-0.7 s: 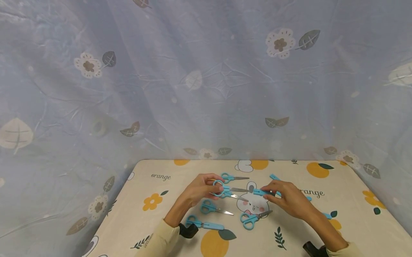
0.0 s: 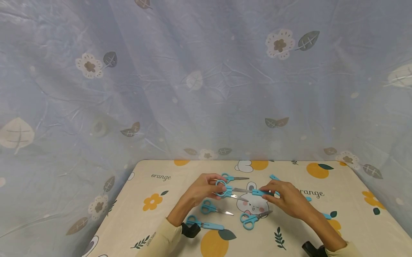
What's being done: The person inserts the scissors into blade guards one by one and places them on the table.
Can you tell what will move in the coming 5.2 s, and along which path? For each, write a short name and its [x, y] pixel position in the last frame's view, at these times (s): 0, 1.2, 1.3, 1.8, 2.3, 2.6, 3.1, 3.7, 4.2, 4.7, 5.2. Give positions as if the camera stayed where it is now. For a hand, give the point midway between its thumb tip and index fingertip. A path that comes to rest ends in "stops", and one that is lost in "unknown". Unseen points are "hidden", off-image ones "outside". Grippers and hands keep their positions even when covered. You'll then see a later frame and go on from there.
blue blade guard: [261, 193] [258, 194] [258, 194] [254, 195] [253, 194] [252, 193] [251, 193] stops
right hand: [260, 193] [256, 194] [255, 195] [251, 195] [249, 194] [249, 194] [248, 194] [248, 191] [249, 188] [248, 188] [246, 193]

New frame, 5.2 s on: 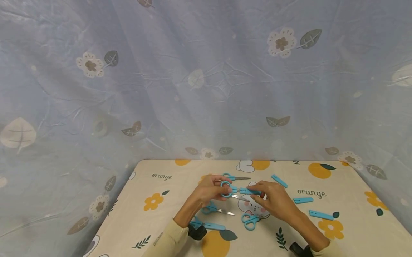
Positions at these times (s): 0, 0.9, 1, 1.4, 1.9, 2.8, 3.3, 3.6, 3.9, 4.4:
blue-handled scissors: [236, 191] [236, 193] [236, 193] [235, 193] [235, 194] [224, 191] [209, 189] [202, 189] [196, 188] [188, 190]
blue blade guard: [250, 191] [249, 196] [249, 196] [248, 196] [248, 195] [237, 193] [223, 189] [214, 190] [208, 189] [200, 190]
left hand: [231, 186] [234, 189] [234, 189] [233, 190] [232, 189] [220, 187] [206, 184] [199, 184] [193, 184] [185, 185]
right hand: [248, 193] [249, 196] [248, 196] [248, 197] [248, 197] [259, 199] [269, 201] [273, 203] [278, 205] [284, 208]

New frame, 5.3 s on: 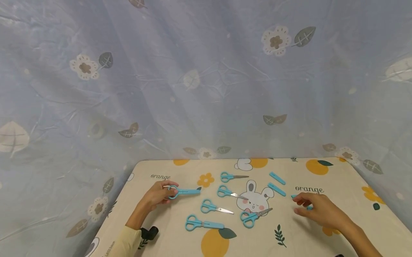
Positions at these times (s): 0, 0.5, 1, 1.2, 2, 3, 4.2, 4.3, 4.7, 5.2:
blue blade guard: [310, 208] [310, 208] [310, 208] [310, 208] [310, 208] [310, 208] [310, 208] [310, 208] [326, 211] [325, 211]
left hand: [177, 188] [176, 191] [176, 191] [176, 189] [176, 182] [222, 188] [256, 214] [256, 215] [254, 218] [252, 221]
right hand: [291, 206] [296, 207] [297, 206] [298, 206] [311, 200] [315, 204] [310, 207] [310, 207] [313, 209] [312, 211]

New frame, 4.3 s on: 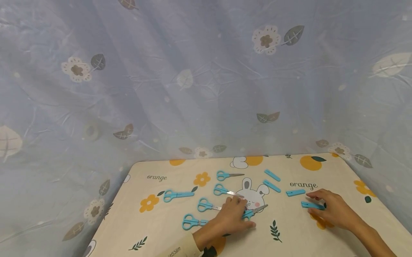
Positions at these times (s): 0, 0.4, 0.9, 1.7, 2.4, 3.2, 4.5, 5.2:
blue-handled scissors: [251, 213] [251, 212] [251, 213] [247, 208] [237, 203] [233, 201] [227, 192] [227, 190]
blue blade guard: [312, 206] [313, 205] [312, 205] [310, 199] [303, 198] [299, 202] [286, 197] [278, 195]
left hand: [251, 212] [250, 215] [248, 218] [242, 209] [232, 201] [228, 199] [221, 191] [221, 187]
right hand: [304, 203] [307, 204] [306, 206] [305, 200] [298, 198] [294, 201] [287, 196] [280, 195]

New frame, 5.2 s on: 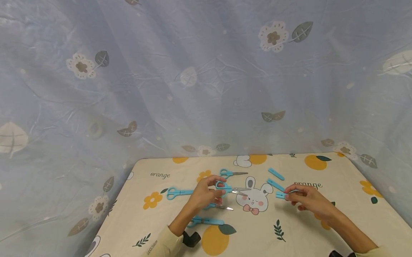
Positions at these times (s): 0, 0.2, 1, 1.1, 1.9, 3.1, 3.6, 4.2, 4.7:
blue blade guard: [283, 196] [282, 195] [274, 194] [272, 194] [264, 190] [258, 190] [261, 188] [260, 189] [257, 188]
right hand: [284, 194] [284, 194] [275, 191] [274, 191] [265, 189] [259, 188] [263, 187] [261, 188] [259, 187]

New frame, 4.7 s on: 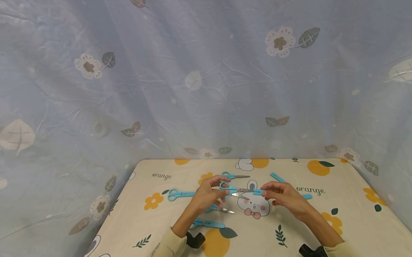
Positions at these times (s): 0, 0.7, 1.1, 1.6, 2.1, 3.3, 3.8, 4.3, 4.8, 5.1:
blue blade guard: [259, 192] [257, 192] [256, 192] [254, 192] [253, 192] [251, 193] [249, 194] [248, 196] stops
left hand: [230, 186] [232, 186] [233, 186] [233, 187] [234, 187] [235, 189] [235, 190] stops
right hand: [261, 191] [259, 191] [257, 191] [256, 190] [254, 190] [251, 190] [250, 192] [248, 193] stops

